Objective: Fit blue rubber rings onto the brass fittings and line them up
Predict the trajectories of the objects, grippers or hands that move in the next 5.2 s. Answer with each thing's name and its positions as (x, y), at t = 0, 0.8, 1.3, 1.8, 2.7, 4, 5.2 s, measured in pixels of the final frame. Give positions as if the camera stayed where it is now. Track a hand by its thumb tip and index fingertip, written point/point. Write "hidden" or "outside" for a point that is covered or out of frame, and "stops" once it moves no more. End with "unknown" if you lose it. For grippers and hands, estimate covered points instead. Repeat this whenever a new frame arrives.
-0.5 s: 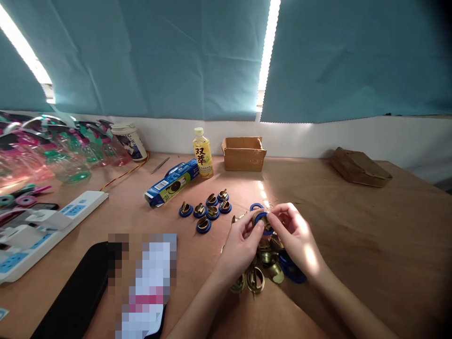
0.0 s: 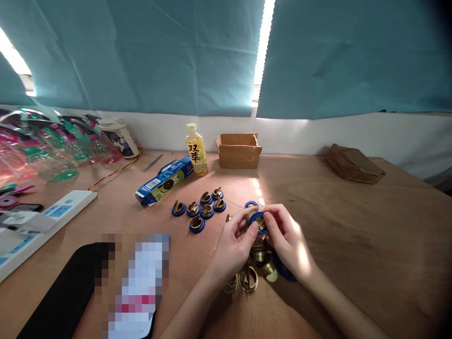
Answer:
left hand: (266, 222)/(264, 210) (266, 224)/(261, 208) (266, 223)/(265, 211) (263, 221)/(264, 211) (268, 221)/(269, 217) (266, 223)/(255, 218) (254, 219)/(259, 213)
right hand: (266, 215)/(261, 218) (269, 223)/(260, 214) (268, 215)/(260, 211) (269, 216)/(254, 214) (270, 206)/(271, 227) (266, 221)/(256, 216) (265, 216)/(258, 219)

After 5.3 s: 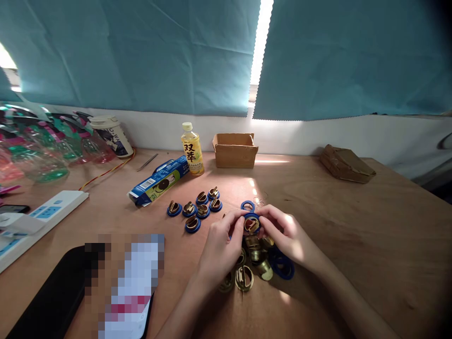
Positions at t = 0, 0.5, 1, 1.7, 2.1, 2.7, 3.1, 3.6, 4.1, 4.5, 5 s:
brass fitting: (251, 225) (249, 224) (246, 213) (235, 208) (241, 211) (239, 212) (236, 211) (240, 213) (240, 212) (241, 215) (240, 217)
blue rubber ring: (251, 218) (249, 218) (245, 213) (235, 210) (240, 213) (238, 213) (235, 212) (239, 213) (238, 213) (239, 216) (239, 218)
left hand: (247, 219)/(254, 212) (243, 218)/(250, 217) (254, 219)/(244, 203) (244, 215)/(233, 201) (248, 218)/(239, 205) (248, 219)/(237, 204) (244, 219)/(233, 204) (241, 222)/(235, 200) (242, 223)/(238, 203) stops
right hand: (259, 218)/(253, 222) (259, 223)/(250, 218) (268, 224)/(255, 214) (264, 194)/(268, 189) (263, 197)/(266, 193) (263, 193)/(263, 190) (262, 184)/(263, 182) (246, 209)/(247, 211) (249, 207)/(247, 208) (245, 212)/(247, 213) (243, 213)/(245, 215)

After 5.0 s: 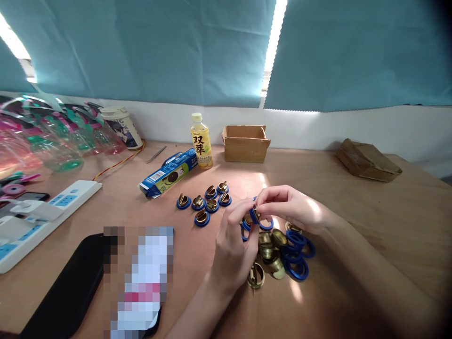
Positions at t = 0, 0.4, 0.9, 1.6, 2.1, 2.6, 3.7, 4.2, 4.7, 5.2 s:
brass fitting: (254, 215) (257, 214) (256, 217) (254, 221) (259, 223) (259, 219) (260, 209) (259, 209) (257, 210) (254, 206)
blue rubber ring: (253, 216) (256, 215) (255, 220) (253, 223) (258, 224) (259, 225) (256, 208) (255, 209) (254, 209) (251, 207)
left hand: (252, 221)/(254, 203) (253, 223)/(254, 207) (254, 225)/(255, 213) (252, 220)/(255, 212) (253, 222)/(258, 213) (252, 222)/(256, 215) (258, 215)/(253, 193) (258, 213)/(254, 192) (257, 214)/(254, 194) (254, 211)/(251, 189)
right hand: (258, 211)/(259, 212) (257, 213)/(262, 215) (257, 212)/(263, 215) (253, 216)/(260, 218) (254, 218)/(260, 217) (254, 219)/(261, 218) (257, 201)/(265, 211) (257, 202)/(266, 212) (256, 202)/(259, 211) (256, 198)/(260, 205)

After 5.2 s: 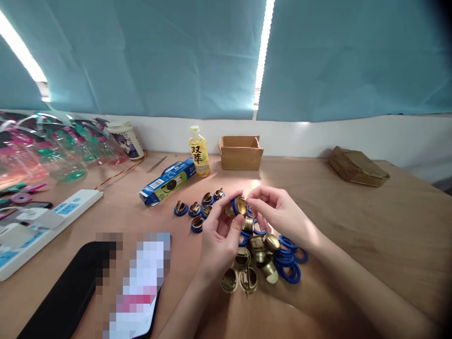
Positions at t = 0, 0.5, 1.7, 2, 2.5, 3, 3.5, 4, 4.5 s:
brass fitting: (239, 206) (240, 212) (247, 214) (250, 190) (231, 191) stops
blue rubber ring: (237, 207) (242, 212) (246, 216) (249, 193) (231, 195) stops
brass fitting: (229, 281) (229, 281) (229, 281) (229, 281) (229, 281) (230, 273) (239, 273) (245, 278) (246, 278)
blue rubber ring: hidden hidden hidden hidden hidden hidden (265, 236) (261, 275) (256, 274)
left hand: (244, 214)/(241, 193) (251, 220)/(249, 201) (245, 224)/(251, 201) (227, 225)/(230, 213) (224, 283)/(220, 261) (233, 277)/(231, 262) (245, 275)/(231, 256) (256, 285)/(242, 259) (252, 290)/(244, 261)
right hand: (246, 202)/(250, 208) (249, 214)/(250, 207) (259, 208)/(256, 215) (256, 187)/(257, 192) (237, 187)/(235, 189) (256, 215)/(253, 206) (264, 245)/(258, 223) (270, 272)/(245, 257) (256, 299)/(244, 259)

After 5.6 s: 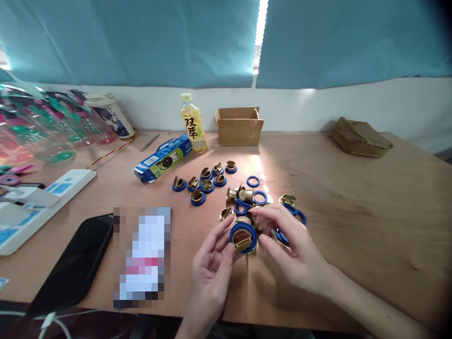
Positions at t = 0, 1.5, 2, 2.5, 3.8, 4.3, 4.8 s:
brass fitting: (242, 237) (246, 242) (250, 249) (254, 255) (235, 244) stops
blue rubber ring: (243, 237) (245, 242) (248, 242) (249, 247) (234, 242) stops
left hand: (233, 243)/(232, 218) (248, 249)/(240, 227) (238, 244)/(242, 236) (240, 251)/(244, 246) (242, 251)/(227, 228) (244, 251)/(229, 229) (246, 253)/(231, 230)
right hand: (262, 237)/(250, 217) (255, 241)/(240, 233) (259, 240)/(245, 233) (260, 243)/(254, 248) (255, 178)/(260, 177) (258, 171)/(263, 174) (259, 233)/(261, 237)

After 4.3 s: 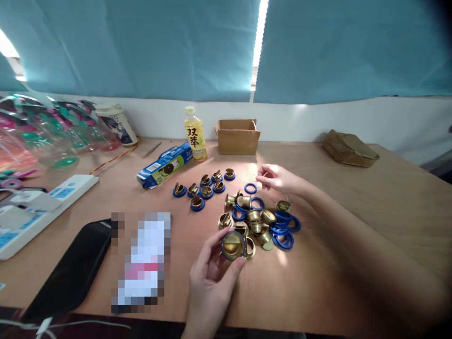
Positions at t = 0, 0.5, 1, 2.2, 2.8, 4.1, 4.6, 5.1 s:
brass fitting: (233, 246) (235, 247) (237, 250) (240, 255) (244, 260) (247, 263) (246, 260) (244, 259)
blue rubber ring: (232, 247) (234, 247) (234, 250) (240, 255) (244, 261) stops
left hand: (241, 254)/(228, 232) (243, 255)/(230, 234) (245, 257)/(235, 234) (246, 261)/(237, 239) (252, 268)/(245, 247) (252, 271)/(246, 251) (251, 270)/(243, 241) (247, 268)/(246, 243)
right hand: (256, 178)/(260, 181) (255, 234)/(257, 239) (245, 231)/(252, 244) (263, 258)/(263, 268) (253, 260)/(261, 267) (251, 273)/(260, 271) (247, 256)/(252, 264) (246, 249)/(254, 263)

